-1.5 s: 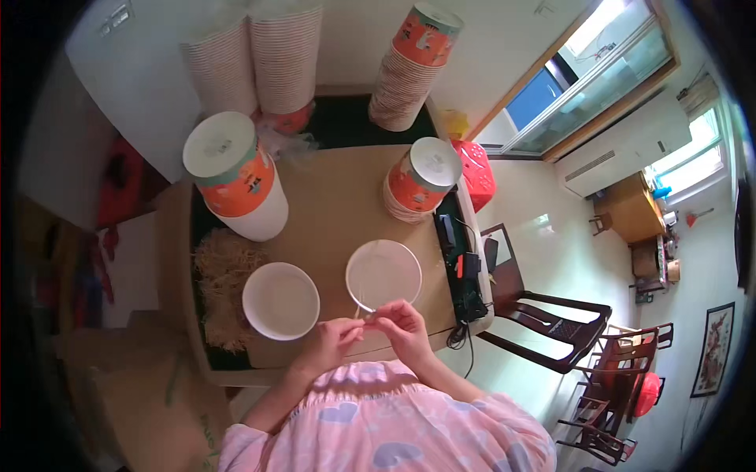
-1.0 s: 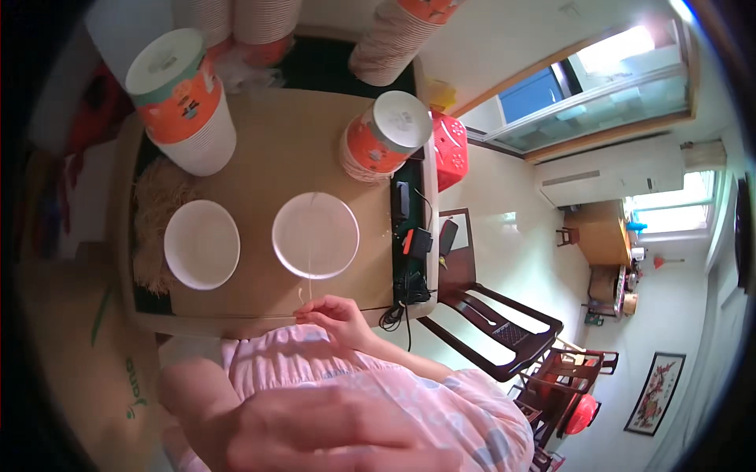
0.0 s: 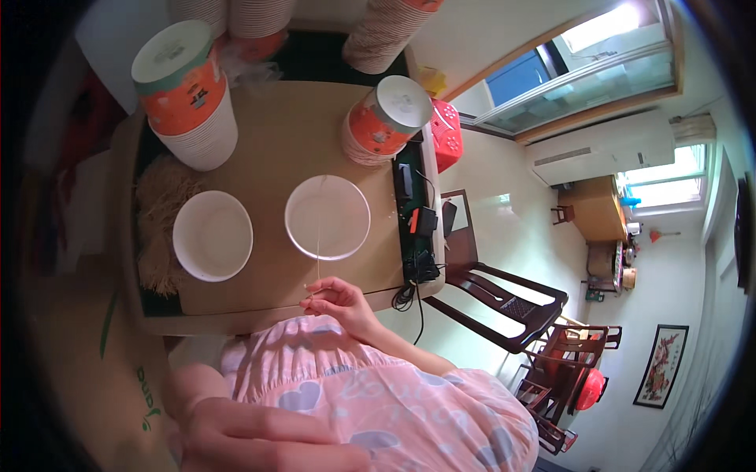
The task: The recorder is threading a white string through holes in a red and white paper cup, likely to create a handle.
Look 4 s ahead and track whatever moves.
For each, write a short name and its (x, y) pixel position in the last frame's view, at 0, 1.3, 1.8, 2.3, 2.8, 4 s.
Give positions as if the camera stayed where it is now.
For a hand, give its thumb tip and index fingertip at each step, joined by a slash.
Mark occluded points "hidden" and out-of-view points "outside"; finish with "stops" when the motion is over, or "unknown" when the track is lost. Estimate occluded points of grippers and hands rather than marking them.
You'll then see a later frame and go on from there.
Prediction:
orange and white paper cup: (327, 217) (327, 217) (327, 217) (327, 217) (327, 217) (309, 218)
thin pale string: (318, 245) (324, 243) (322, 242) (326, 242) (321, 238) (300, 248)
left hand: outside outside outside (519, 429)/(544, 449) (537, 432)/(531, 417) (307, 256)/(315, 237)
right hand: (316, 301)/(310, 288) (316, 306)/(322, 297) (319, 302)/(323, 292) (322, 300)/(318, 291) (324, 295)/(321, 280) (325, 253)/(324, 254)

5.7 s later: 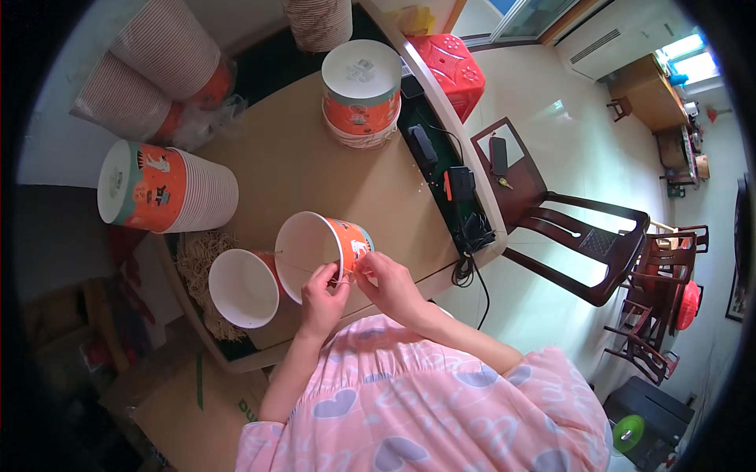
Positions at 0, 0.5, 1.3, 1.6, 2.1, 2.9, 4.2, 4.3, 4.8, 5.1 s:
orange and white paper cup: (321, 250) (325, 250) (334, 256) (338, 254) (337, 254) (325, 259) (333, 256) stops
thin pale string: (319, 274) (322, 272) (375, 266) (370, 266) (358, 263) (333, 271) (330, 274) (331, 274) (369, 267) (372, 274)
left hand: (345, 278)/(344, 269) (352, 281)/(351, 267) (371, 265)/(370, 264) (362, 268)/(361, 271) (354, 270)/(352, 260) (381, 275)/(377, 272) (380, 275)/(377, 273) (381, 275)/(376, 274) (362, 269)/(361, 268) (368, 275)/(365, 275)
right hand: (360, 277)/(363, 268) (364, 275)/(366, 268) (383, 260)/(385, 255) (389, 267)/(386, 254) (374, 272)/(369, 255) (386, 263)/(369, 247) (386, 271)/(385, 266) (386, 271)/(388, 266) (388, 274)/(389, 268) (384, 271)/(382, 267)

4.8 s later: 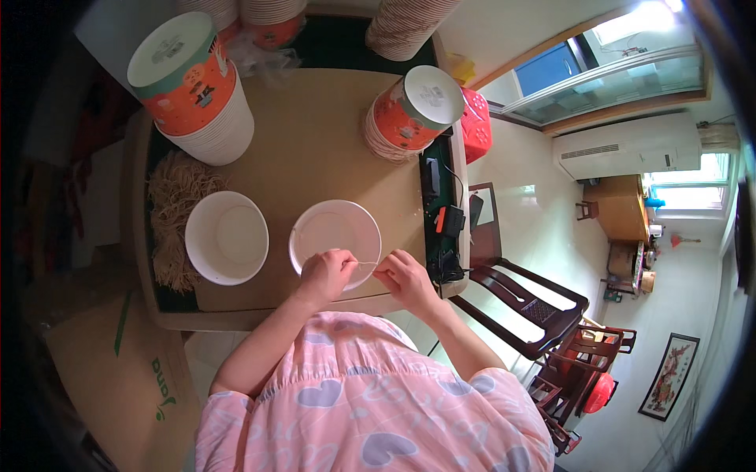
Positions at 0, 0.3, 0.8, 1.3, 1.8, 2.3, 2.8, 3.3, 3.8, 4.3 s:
thin pale string: (363, 262) (364, 270) (361, 262) (363, 267) (358, 274) (357, 273) (369, 268) (369, 269) (310, 257) (310, 257)
left hand: (355, 262)/(353, 261) (361, 269)/(356, 268) (359, 252)/(353, 260) (365, 256)/(363, 266) (366, 267)/(365, 271) (363, 264)/(364, 272) (368, 266)/(370, 265) (365, 277)/(365, 274) (362, 270)/(361, 269) (360, 266)/(358, 264)
right hand: (379, 274)/(382, 270) (376, 271)/(376, 266) (375, 272)/(378, 268) (370, 273)/(374, 269) (367, 277)/(370, 272) (368, 274)/(374, 270) (372, 272)/(375, 272) (372, 267)/(370, 268) stops

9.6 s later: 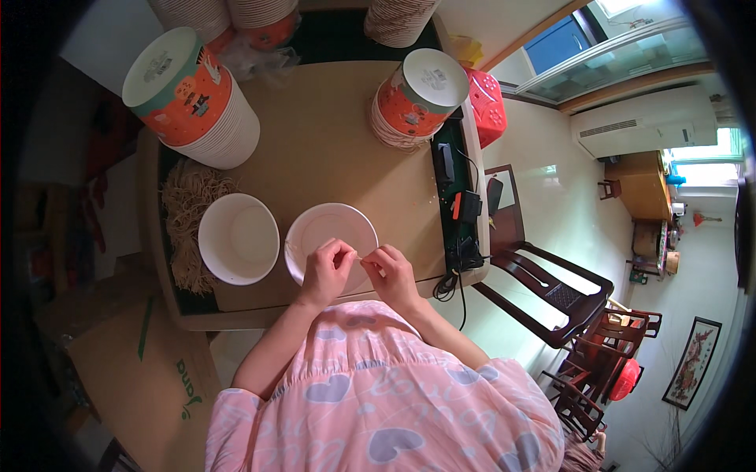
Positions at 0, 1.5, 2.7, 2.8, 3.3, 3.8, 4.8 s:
orange and white paper cup: (331, 243) (363, 279) (367, 273) (360, 273) (342, 267) (350, 269) (360, 273)
thin pale string: (359, 258) (331, 244) (365, 249) (370, 247) (380, 274) (390, 274) hidden
left hand: (353, 253)/(350, 255) (323, 242)/(327, 249) (343, 249)/(343, 247) (351, 260)/(351, 259) (372, 287)/(374, 283) (377, 306)/(379, 303) (323, 244)/(328, 248)
right hand: (366, 265)/(369, 263) (396, 234)/(395, 241) (389, 243)/(390, 238) (390, 244)/(393, 241) (390, 267)/(391, 261) (395, 259)/(396, 256) (386, 257)/(383, 253)

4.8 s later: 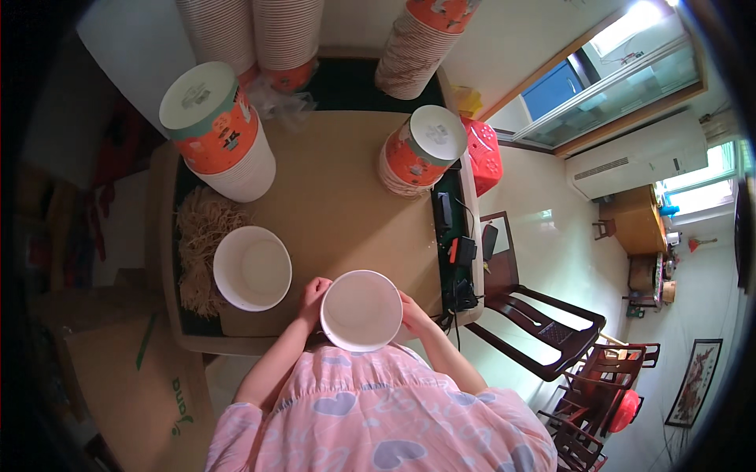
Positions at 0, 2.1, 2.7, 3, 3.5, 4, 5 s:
orange and white paper cup: (361, 310) (428, 144) stops
orange and white paper cup: (252, 268) (257, 267) (323, 267) stops
thin pale string: hidden hidden hidden hidden (199, 252) (192, 285) (363, 322)
left hand: (328, 281)/(332, 285) (235, 289)/(229, 279) (280, 272)/(273, 262) (221, 265)/(219, 265) (195, 250)/(192, 251) (182, 294)/(185, 294) (293, 293)/(295, 287)
right hand: (387, 296)/(384, 293) (569, 312)/(558, 325) outside (444, 471)/outside (405, 356)/(386, 349) (342, 333)/(330, 333) (345, 325)/(340, 320)

